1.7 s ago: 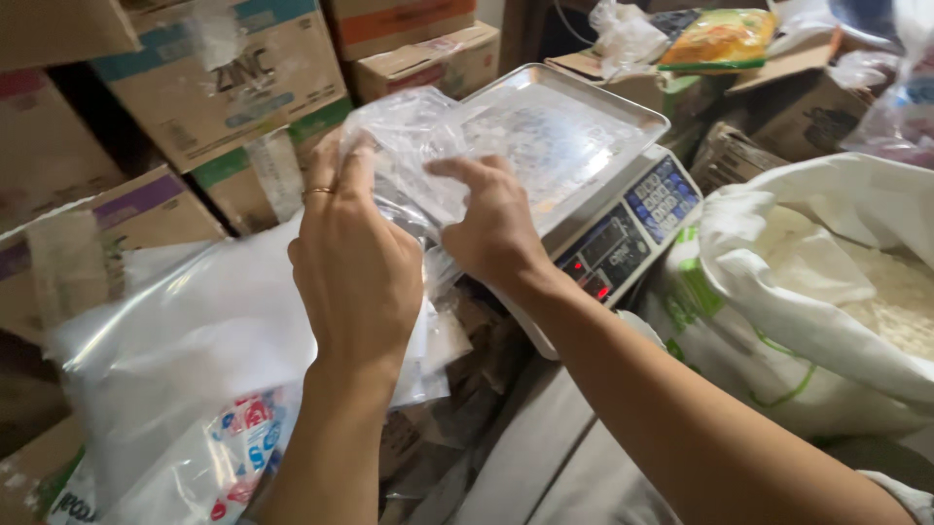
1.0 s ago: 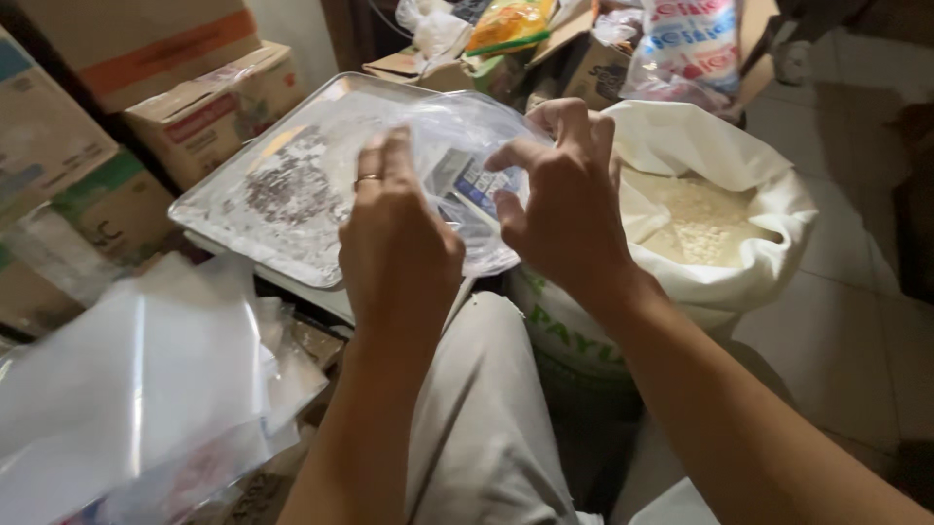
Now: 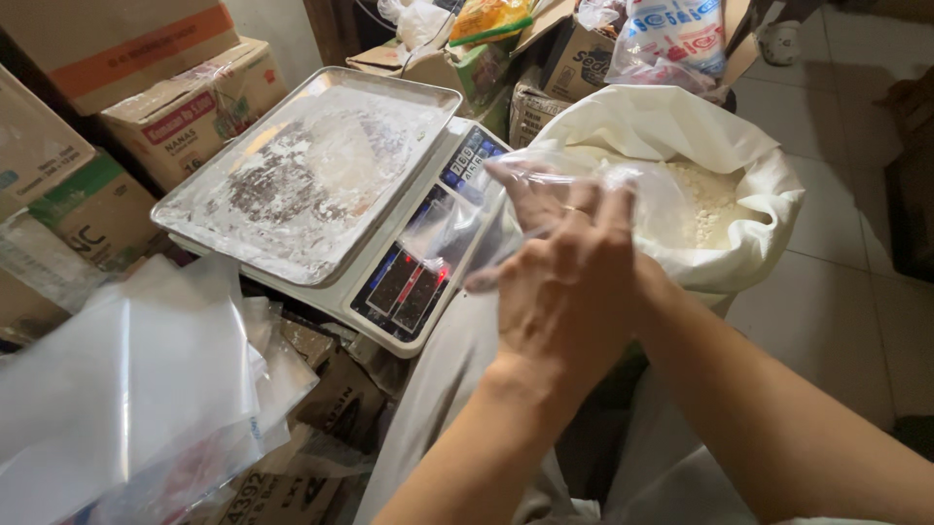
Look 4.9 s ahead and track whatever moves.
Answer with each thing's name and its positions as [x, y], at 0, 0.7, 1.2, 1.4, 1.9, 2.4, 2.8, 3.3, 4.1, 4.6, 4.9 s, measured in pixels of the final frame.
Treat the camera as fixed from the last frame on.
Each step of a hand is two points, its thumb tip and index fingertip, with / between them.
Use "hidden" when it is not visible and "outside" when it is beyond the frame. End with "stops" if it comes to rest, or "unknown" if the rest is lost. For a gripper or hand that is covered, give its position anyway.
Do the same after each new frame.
clear plastic bag: [547, 197] [526, 236] [518, 227] [514, 224] [512, 219] [504, 220] [498, 216] [498, 209] [472, 197] [476, 191] [483, 180]
translucent plastic scoop: hidden hidden hidden hidden hidden [607, 186] [633, 194] [621, 185] [600, 207] [605, 215] [606, 213]
left hand: [606, 256]/[614, 183] [478, 230]/[458, 209] [462, 216]/[460, 192] [453, 213]/[457, 189] [444, 217]/[455, 193] [440, 221]/[448, 195] [432, 215]/[445, 190] [434, 206]/[449, 185] [409, 194]/[425, 170] [410, 184]/[428, 160] [438, 160]/[423, 148]
right hand: [486, 288]/[496, 181] [601, 153]/[578, 138] [597, 205]/[578, 171] [583, 197]/[593, 170] [584, 188]/[601, 159] [608, 216]/[617, 165] [652, 188]/[648, 147] [625, 211]/[643, 150] [598, 194]/[607, 180] [616, 184]/[617, 179] [631, 182]/[624, 175]

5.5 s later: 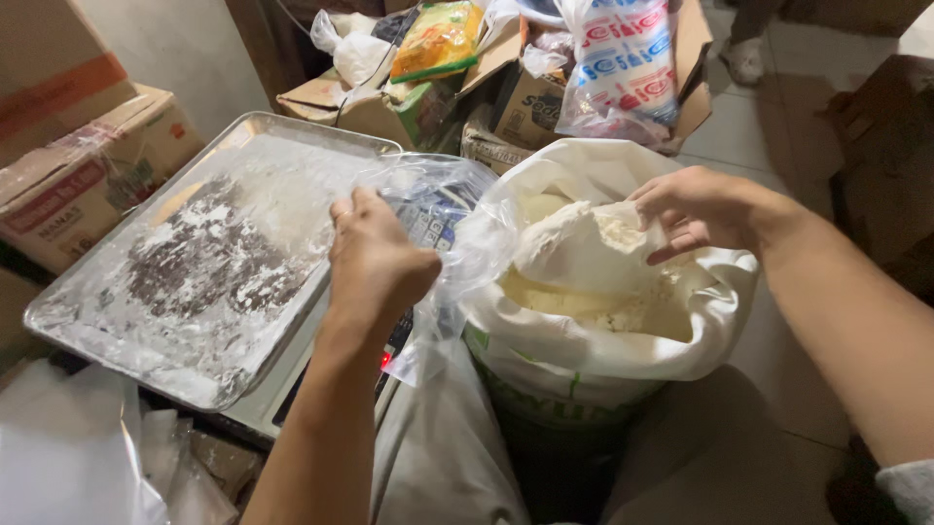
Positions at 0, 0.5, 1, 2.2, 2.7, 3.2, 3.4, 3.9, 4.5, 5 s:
clear plastic bag: [450, 251] [518, 249] [521, 239] [427, 253] [408, 263] [415, 271] [417, 264] [424, 259] stops
translucent plastic scoop: [587, 248] [648, 182] [628, 149] [450, 111] [434, 106] [483, 164] [514, 167] [663, 200] [624, 237] [614, 273]
left hand: [406, 259]/[369, 202] [510, 204]/[507, 207] [578, 163]/[569, 153] [415, 182]/[398, 125] [379, 197]/[365, 147] [389, 209]/[366, 155] [387, 216]/[364, 163] [393, 220]/[369, 165] stops
right hand: [638, 213]/[625, 209] [720, 153]/[703, 152] [597, 138]/[659, 61] [455, 174]/[467, 45] [439, 157]/[474, 34] [503, 156]/[576, 98] [552, 152]/[615, 104] [654, 225]/[724, 130] [634, 288]/[642, 179] [610, 312]/[653, 248]

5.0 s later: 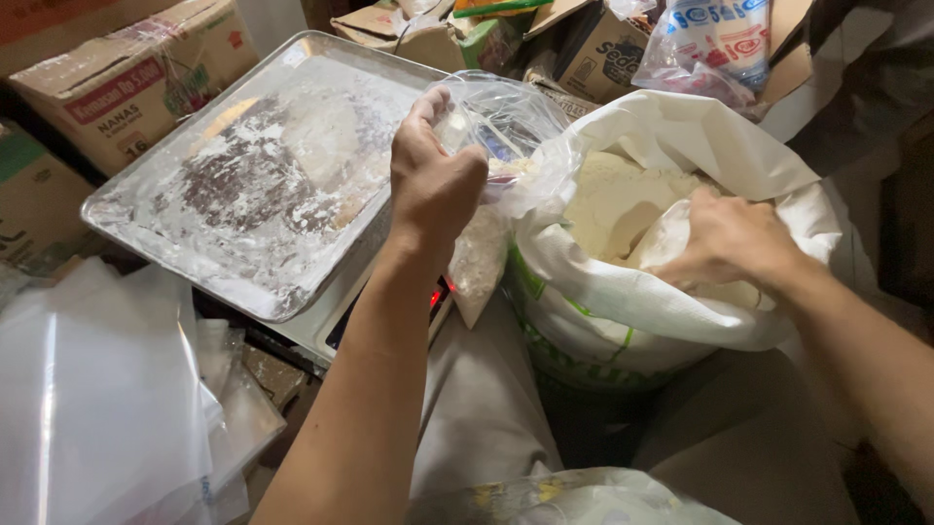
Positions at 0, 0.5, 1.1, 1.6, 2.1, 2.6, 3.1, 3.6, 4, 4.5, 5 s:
clear plastic bag: [493, 193] [500, 200] [496, 200] [499, 202] [500, 201] [505, 199] [496, 211] [490, 219] [493, 224] [489, 223] [482, 238]
translucent plastic scoop: [665, 241] [646, 260] [635, 253] [643, 245] [660, 226] [673, 196] [652, 115] [593, 120] [571, 126] [515, 98] [470, 99]
left hand: [467, 156]/[441, 94] [472, 158]/[448, 93] [472, 162]/[446, 96] [470, 163]/[446, 96] [476, 156]/[450, 90] [488, 152]/[458, 79] [503, 145]/[482, 83] [523, 131]/[541, 109] [519, 131]/[524, 87] [490, 142]/[466, 82] [472, 149]/[439, 103]
right hand: [657, 279]/[710, 219] [634, 267]/[656, 267] [659, 237]/[658, 247] [699, 216]/[698, 221] [714, 189]/[711, 189] [731, 156]/[730, 161] [717, 60]/[718, 58] [606, 54]/[611, 59] [516, 95]/[585, 44] [482, 129]/[557, 15] [471, 141]/[477, 21]

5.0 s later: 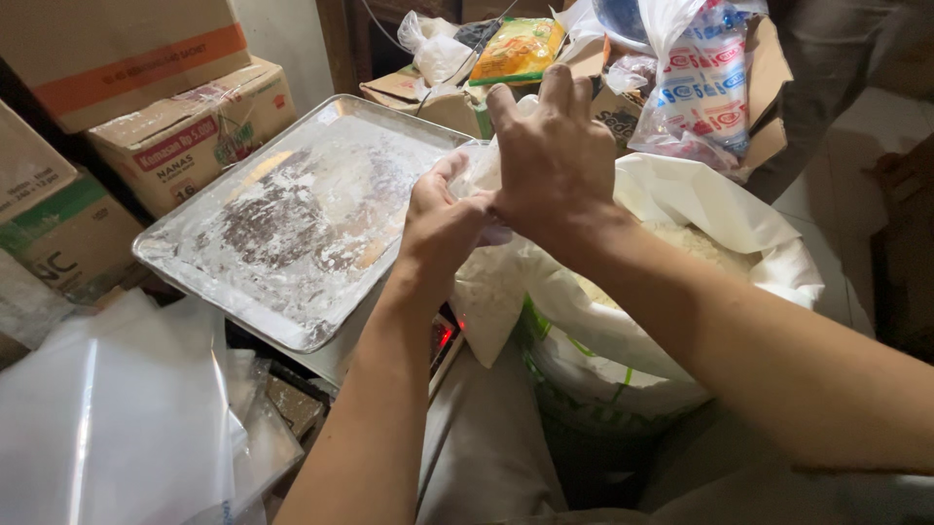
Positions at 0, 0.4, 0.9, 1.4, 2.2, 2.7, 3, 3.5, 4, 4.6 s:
clear plastic bag: [496, 277] [491, 273] [484, 293] [483, 295] [479, 284] [478, 279] stops
translucent plastic scoop: [489, 157] [482, 167] [488, 190] [495, 182] [521, 143] [567, 128] [575, 150] [606, 166] [726, 212] [665, 232]
left hand: [489, 198]/[460, 159] [461, 221]/[444, 165] [438, 246]/[426, 187] [441, 240]/[423, 181] [433, 241]/[414, 182] [436, 235]/[417, 179] stops
right hand: [489, 192]/[496, 97] [474, 189]/[484, 120] [481, 226]/[463, 133] [489, 205]/[465, 112] [517, 142]/[562, 64] [608, 123]/[597, 18] [634, 126]/[603, 85] [697, 160]/[633, 119] [738, 258]/[740, 196] [683, 270]/[695, 188]

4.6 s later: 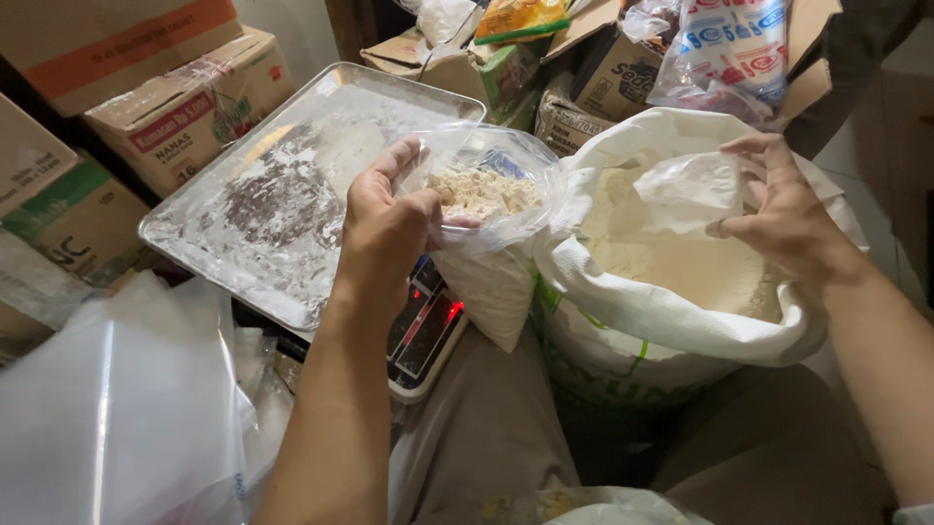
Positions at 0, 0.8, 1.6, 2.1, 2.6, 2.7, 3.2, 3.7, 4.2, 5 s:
clear plastic bag: [486, 244] [491, 242] [501, 244] [530, 251] [513, 244] [506, 245] [494, 248] [495, 249] [499, 247] [500, 241]
translucent plastic scoop: [686, 193] [657, 186] [632, 241] [622, 235] [623, 238] [626, 236] [649, 265] [662, 262] [687, 242] [687, 243]
left hand: [431, 201]/[415, 142] [439, 197]/[422, 141] [458, 213]/[452, 153] [512, 235]/[502, 160] [478, 210]/[451, 146] [457, 201]/[432, 152] [436, 205]/[414, 158] [439, 203]/[418, 158] [441, 199]/[424, 154] [446, 197]/[441, 150]
right hand: [704, 234]/[720, 142] [627, 213]/[685, 155] [616, 245]/[641, 201] [617, 263]/[636, 203] [621, 253]/[633, 203] [627, 250]/[635, 203] [675, 248]/[663, 257] [699, 226]/[696, 245] [706, 231]/[707, 185] [742, 206]/[726, 214]

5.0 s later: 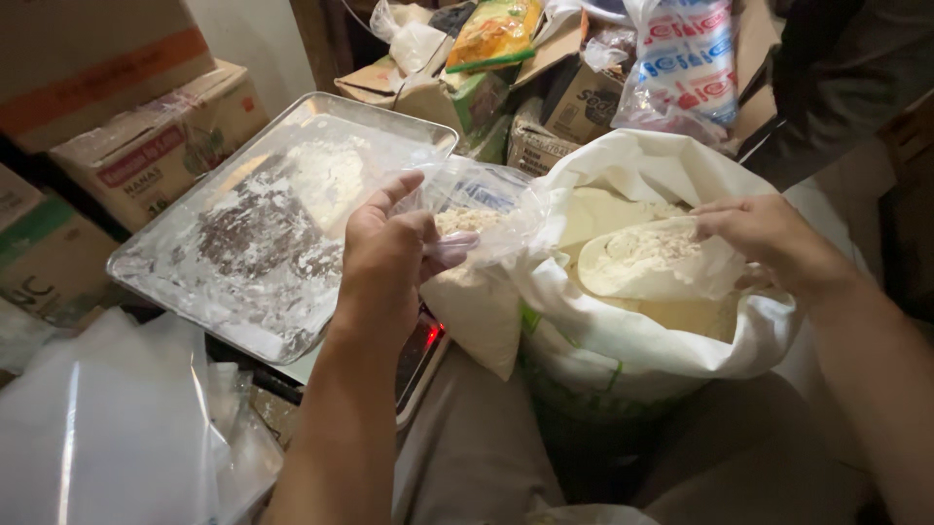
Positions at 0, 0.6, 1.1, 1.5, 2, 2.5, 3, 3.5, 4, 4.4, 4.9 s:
clear plastic bag: [479, 265] [480, 265] [476, 283] [475, 293] [479, 293] [480, 291] [478, 296] [476, 292] [472, 290] [471, 281] [471, 280]
translucent plastic scoop: [660, 260] [640, 166] [519, 165] [486, 165] [483, 172] [473, 183] [476, 187] [472, 169] [483, 137] [519, 103] [522, 89]
left hand: [424, 225]/[419, 178] [430, 220]/[419, 174] [445, 219]/[432, 164] [448, 212]/[432, 159] [440, 220]/[426, 165] [435, 219]/[420, 169] [438, 216]/[428, 162] [428, 207]/[414, 146] [419, 214]/[411, 148] [415, 219]/[406, 151] [413, 218]/[399, 153]
right hand: [708, 224]/[695, 231] [698, 123]/[696, 136] [509, 157]/[545, 92] [466, 207]/[459, 118] [478, 178]/[475, 113] [465, 194]/[467, 143] [458, 221]/[470, 142] [447, 200]/[474, 117] [458, 113]/[494, 46] [534, 42]/[563, 14] [583, 25]/[578, 4]

